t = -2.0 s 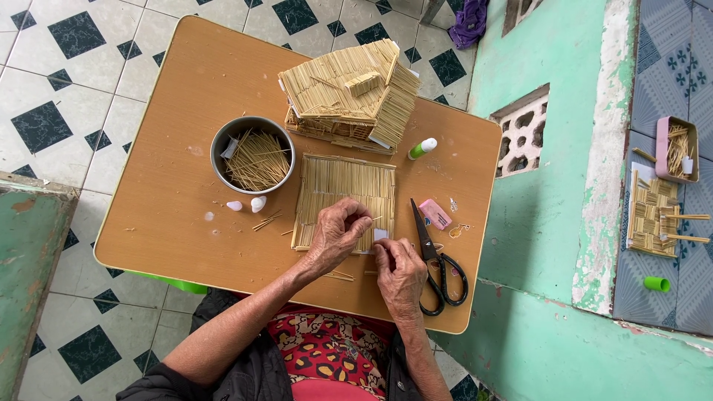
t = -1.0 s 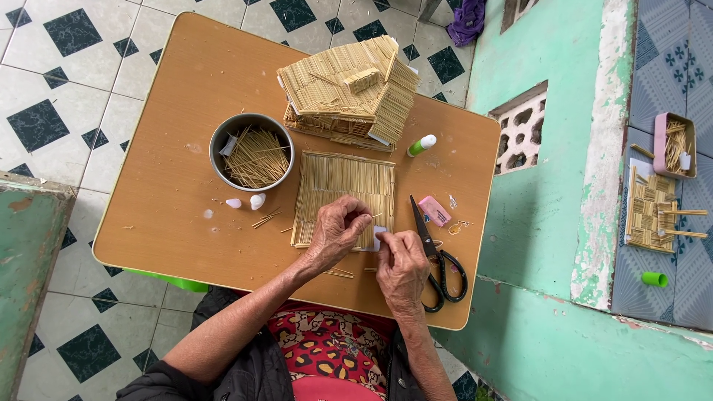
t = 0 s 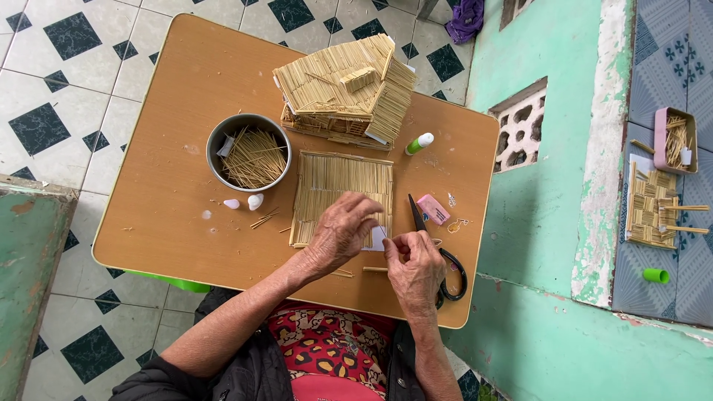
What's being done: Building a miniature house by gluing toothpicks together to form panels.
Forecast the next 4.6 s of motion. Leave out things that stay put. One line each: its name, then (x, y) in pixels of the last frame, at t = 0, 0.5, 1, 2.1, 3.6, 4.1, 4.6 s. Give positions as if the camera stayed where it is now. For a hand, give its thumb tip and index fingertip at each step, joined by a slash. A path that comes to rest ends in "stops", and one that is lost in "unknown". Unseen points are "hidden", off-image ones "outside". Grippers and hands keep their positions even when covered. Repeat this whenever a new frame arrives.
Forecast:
single toothpick: (383, 233) (371, 247) (370, 247) (368, 248) (368, 247) hidden hidden
left hand: (380, 216)/(381, 215) (365, 231)/(364, 232) (365, 231)/(361, 232) (365, 229)/(362, 231) (360, 235)/(369, 236) (355, 236)/(369, 233) (355, 228)/(366, 226)
right hand: (386, 238)/(396, 248) (374, 242)/(385, 253) (370, 242)/(382, 251) (379, 241)/(375, 238) (374, 243)/(372, 240) (395, 256)/(391, 250) (384, 267)/(380, 258)

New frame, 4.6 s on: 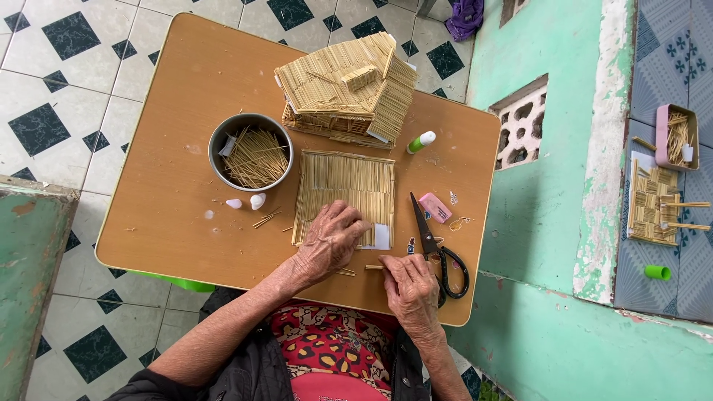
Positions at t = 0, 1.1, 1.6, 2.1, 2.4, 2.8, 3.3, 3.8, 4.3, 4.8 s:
small bunch of toothpicks: hidden hidden hidden hidden hidden (266, 144) (232, 119) (315, 198) (389, 268) (377, 294)
left hand: (357, 227)/(369, 225) (298, 218)/(308, 211) (254, 155)/(255, 148) (261, 158)/(263, 161) (259, 157)/(257, 162) (263, 147)/(260, 150) (216, 101)/(226, 106) (321, 208)/(321, 226) (392, 272)/(392, 288) (388, 288)/(387, 301)
right hand: (387, 266)/(383, 256) (386, 239)/(382, 237) (418, 244)/(415, 242) (419, 241)/(416, 240) (419, 240)/(416, 240) (415, 239)/(412, 238) (411, 238)/(410, 236) (410, 249)/(410, 242) (395, 256)/(391, 255) (388, 267)/(385, 266)

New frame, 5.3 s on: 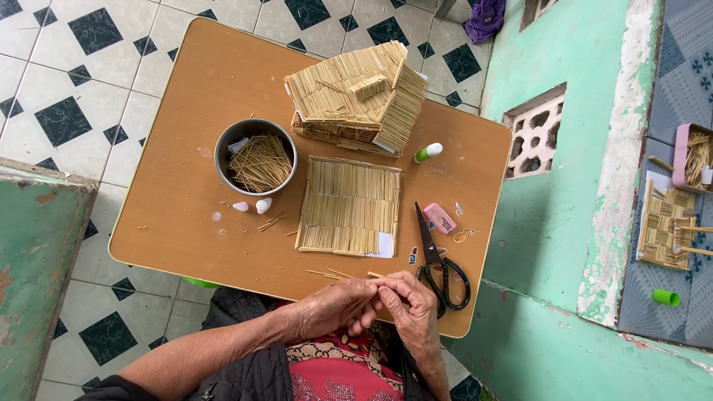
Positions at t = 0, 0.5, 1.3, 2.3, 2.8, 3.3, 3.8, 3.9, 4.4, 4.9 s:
small bunch of toothpicks: hidden hidden (439, 169) (441, 130) (441, 136) (443, 152) (452, 185) (448, 188) (451, 183) (443, 191)
left hand: (377, 285)/(378, 308) (358, 288)/(378, 285) (429, 170)/(441, 184) (445, 138)/(453, 129) (446, 142)/(448, 135) (446, 157)/(446, 157) (434, 165)/(440, 163) (431, 169)/(434, 169) (433, 176)/(440, 170) (434, 191)/(439, 190)
right hand: (381, 287)/(373, 281) (364, 290)/(359, 279) (442, 172)/(457, 155) (461, 132)/(446, 108) (447, 123)/(452, 121) (444, 156)/(452, 147) (460, 174)/(461, 176) (455, 179)/(457, 181) (460, 179)/(462, 182) (434, 186)/(442, 185)

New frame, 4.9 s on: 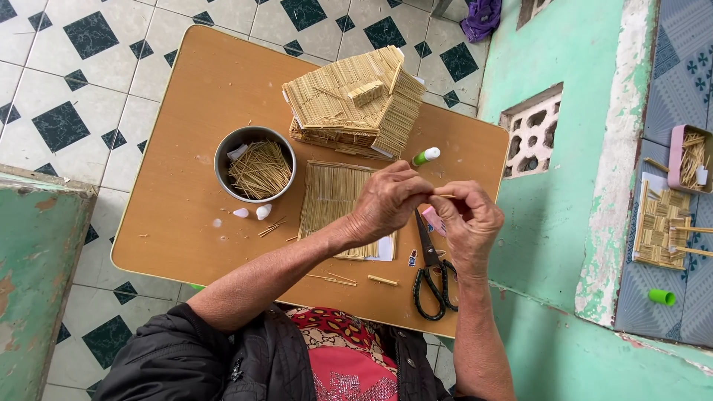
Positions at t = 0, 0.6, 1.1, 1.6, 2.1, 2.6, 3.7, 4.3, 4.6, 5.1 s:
small bunch of toothpicks: (439, 196) (435, 198) (432, 199) (430, 205) (429, 202) (427, 208) (431, 224) (411, 201) (401, 200) (398, 202)
left hand: (430, 195)/(435, 194) (419, 198)/(418, 199) (429, 200)/(437, 197) (428, 206)/(433, 207) (429, 207)/(433, 206) (429, 217)/(436, 215) (430, 227)/(432, 231) (410, 205)/(414, 208) (400, 200)/(403, 204) (398, 205)/(399, 209)
right hand: (430, 191)/(438, 190) (440, 185)/(448, 189) (430, 196)/(438, 194) (430, 198)/(434, 200) (434, 197)/(433, 196) (432, 205)/(429, 203) (440, 232)/(437, 222) (473, 248)/(470, 242) (458, 252)/(459, 248) (448, 224)/(456, 214)

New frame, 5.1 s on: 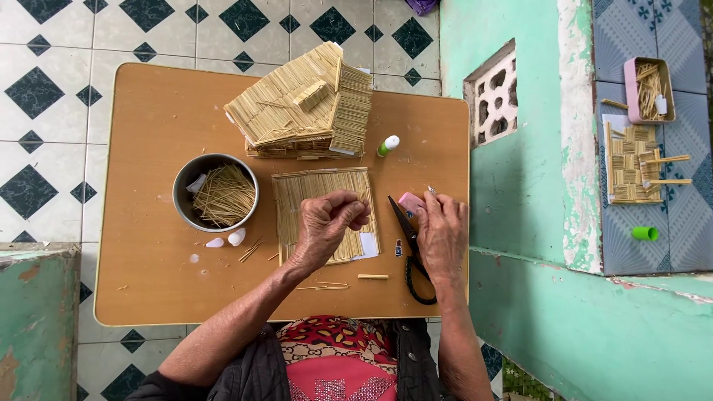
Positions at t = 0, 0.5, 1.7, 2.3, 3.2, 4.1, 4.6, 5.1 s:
small bunch of toothpicks: (363, 199) (372, 203) (380, 221) (388, 218) (381, 219) (399, 229) (389, 221) (388, 212)
pink eraser: (413, 204) (415, 204) (391, 215) (458, 195) (395, 211) (408, 224) (405, 209) (413, 211)
left hand: (364, 202)/(366, 206) (370, 208)/(374, 213) (379, 225)/(380, 223) (379, 230)/(384, 232) (380, 227)/(382, 229) (396, 250)/(398, 251) (385, 235)/(388, 242) (382, 231)/(386, 235)
right hand: (423, 208)/(428, 196) (412, 216)/(420, 197) (390, 220)/(395, 207) (458, 195)/(467, 185) (401, 217)/(404, 209) (394, 232)/(396, 229) (401, 214)/(406, 199) (412, 215)/(421, 202)

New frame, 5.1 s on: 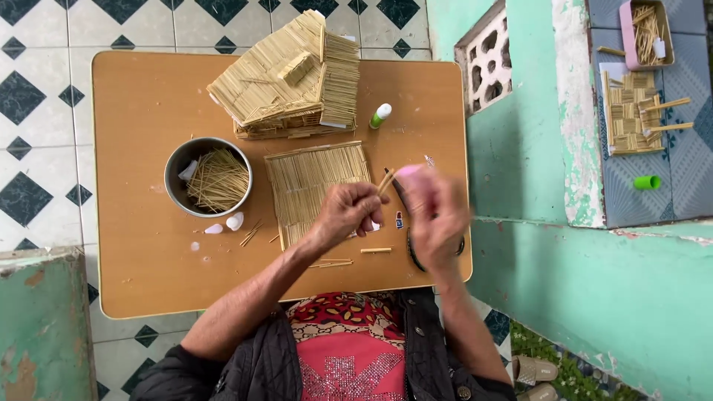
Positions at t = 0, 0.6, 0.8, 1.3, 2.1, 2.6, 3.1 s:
small bunch of toothpicks: (385, 182) (373, 176) (379, 173) (392, 154) (383, 161) (390, 174) (353, 148)
left hand: (380, 201)/(385, 205) (367, 191)/(373, 196) (376, 185)/(379, 192) (364, 161)/(369, 148) (373, 169)/(376, 158) (383, 187)/(386, 184) (355, 161)/(357, 159)
right hand: (409, 181)/(417, 166) (411, 164)/(418, 152) (365, 176)/(370, 169) (388, 147)/(390, 150) (371, 162)/(374, 161) (384, 181)/(384, 176) (422, 256)/(430, 225)

